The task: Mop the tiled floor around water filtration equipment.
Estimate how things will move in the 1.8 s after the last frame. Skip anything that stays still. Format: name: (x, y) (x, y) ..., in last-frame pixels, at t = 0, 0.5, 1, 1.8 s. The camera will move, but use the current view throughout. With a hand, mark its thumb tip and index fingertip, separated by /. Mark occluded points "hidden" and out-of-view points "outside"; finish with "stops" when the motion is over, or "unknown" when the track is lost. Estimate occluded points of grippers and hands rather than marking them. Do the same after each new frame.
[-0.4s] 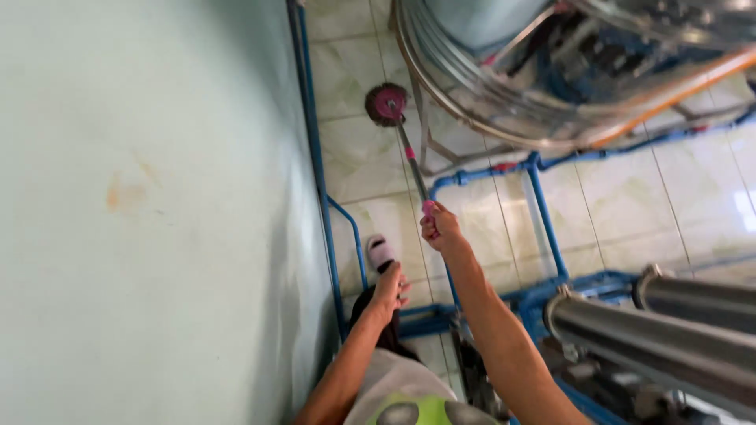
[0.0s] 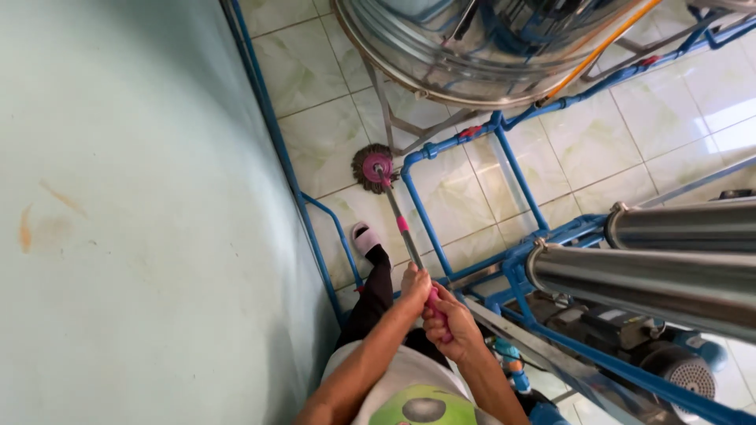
pink spin mop with metal handle: (400, 220) (392, 163) (376, 141) (364, 90)
left hand: (424, 268)/(420, 268) (403, 216)/(405, 223) (384, 213)/(375, 212) (373, 165)/(373, 170)
right hand: (435, 300)/(431, 282) (402, 232)/(403, 223) (388, 214)/(389, 207) (383, 148)/(380, 143)

